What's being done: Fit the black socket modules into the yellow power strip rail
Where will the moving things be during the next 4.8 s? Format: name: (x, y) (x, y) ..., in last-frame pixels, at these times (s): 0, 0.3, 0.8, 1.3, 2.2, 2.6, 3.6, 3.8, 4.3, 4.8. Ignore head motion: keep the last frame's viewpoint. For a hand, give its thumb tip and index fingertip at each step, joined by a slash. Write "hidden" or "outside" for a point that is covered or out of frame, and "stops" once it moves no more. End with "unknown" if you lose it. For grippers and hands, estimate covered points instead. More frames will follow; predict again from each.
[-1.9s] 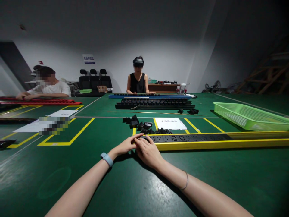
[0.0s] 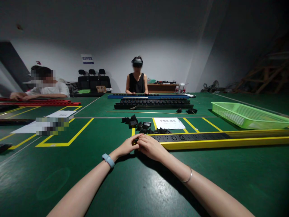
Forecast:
black socket module: (146, 125) (146, 125) (146, 125) (146, 125) (146, 125) (146, 125) (137, 128) (135, 128) (132, 130) (134, 133)
left hand: (141, 146)/(144, 134) (142, 146)/(144, 134) (142, 146)/(144, 134) (142, 146)/(144, 134) (142, 144)/(143, 133) (133, 127)/(136, 127) unknown
right hand: (140, 147)/(139, 147) (141, 149)/(140, 147) (141, 149)/(140, 147) (138, 148)/(140, 146) (140, 146)/(142, 142) (140, 145)/(140, 139) (141, 145)/(139, 142) (142, 146)/(140, 144) (143, 148)/(140, 147) (140, 156)/(137, 156)

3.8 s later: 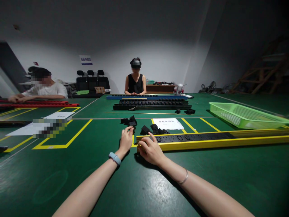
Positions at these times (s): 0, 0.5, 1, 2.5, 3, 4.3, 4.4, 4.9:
black socket module: (133, 129) (131, 131) (133, 134) (132, 140) (133, 141) stops
left hand: (132, 129)/(135, 129) (131, 131)/(128, 129) (135, 136)/(131, 127) (135, 146)/(134, 136) (135, 147)/(135, 137) (129, 142)/(136, 136) (129, 143)/(136, 136) (131, 143)/(137, 136)
right hand: (140, 147)/(138, 145) (141, 149)/(138, 148) (139, 157)/(136, 157) (139, 162)/(138, 162) stops

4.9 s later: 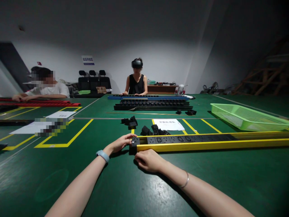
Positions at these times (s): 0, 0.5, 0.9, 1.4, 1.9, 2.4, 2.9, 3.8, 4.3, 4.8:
black socket module: (152, 140) (152, 140) (152, 140) (152, 140) (152, 140) (152, 140) (152, 140) (153, 140) (156, 140) (158, 140)
black socket module: (135, 142) (139, 141) (141, 141) (140, 141) (140, 141) (143, 141) hidden hidden hidden hidden
left hand: (132, 144)/(137, 137) (134, 144)/(138, 137) (136, 144)/(138, 138) (136, 145)/(138, 138) (137, 144)/(138, 138) (139, 144)/(138, 138) (136, 153)/(140, 134) (139, 152)/(141, 139) stops

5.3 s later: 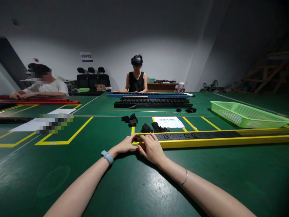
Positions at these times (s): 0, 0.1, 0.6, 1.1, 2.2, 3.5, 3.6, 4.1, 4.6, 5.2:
black socket module: (145, 128) (145, 128) (145, 128) (145, 128) (143, 129) (141, 129) (139, 129) (134, 130) (133, 130) (130, 130)
left hand: (140, 149)/(143, 136) (140, 149)/(143, 136) (137, 136)/(142, 133) (137, 126)/(143, 128) (132, 124)/(139, 129) (137, 130)/(139, 128) (137, 131)/(137, 128) (135, 134)/(132, 129) (134, 135)/(133, 127) (130, 131)/(129, 128)
right hand: (139, 145)/(139, 137) (140, 146)/(140, 138) (140, 146)/(139, 140) (134, 166)/(135, 165) (134, 164)/(133, 162) stops

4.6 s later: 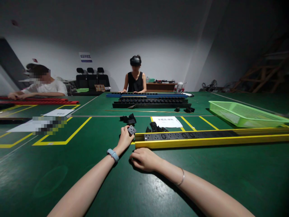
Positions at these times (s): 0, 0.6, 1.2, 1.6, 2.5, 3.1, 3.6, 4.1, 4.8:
black socket module: (131, 130) (128, 130) (129, 135) (131, 137) (131, 138) stops
left hand: (133, 135)/(131, 127) (128, 131)/(127, 128) (130, 141)/(133, 131) (131, 142)/(134, 134) (130, 143)/(133, 135) (130, 143)/(133, 135) (130, 143)/(133, 135) (130, 144)/(133, 135) (130, 140)/(135, 134)

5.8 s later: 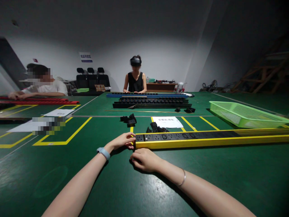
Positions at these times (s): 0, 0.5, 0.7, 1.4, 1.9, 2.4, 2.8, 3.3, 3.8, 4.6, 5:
black socket module: (157, 137) (157, 137) (157, 137) (157, 137) (159, 137) (158, 137) (159, 137) (162, 137) (162, 136) (165, 137) (166, 136)
black socket module: (149, 137) (149, 137) (149, 137) hidden hidden hidden hidden hidden hidden (159, 136) (160, 137)
left hand: (136, 139)/(136, 137) (137, 138)/(137, 137) (135, 142)/(135, 136) (139, 149)/(141, 135) (138, 150)/(140, 135) (140, 150)/(141, 137) stops
right hand: (134, 162)/(132, 161) (134, 162)/(132, 161) (137, 152)/(131, 147) (136, 151)/(132, 144) (137, 151)/(135, 143) (136, 145)/(136, 144) (136, 145)/(137, 143) (136, 145)/(139, 143) (138, 144)/(141, 145) (136, 144)/(143, 143) (140, 143)/(142, 141)

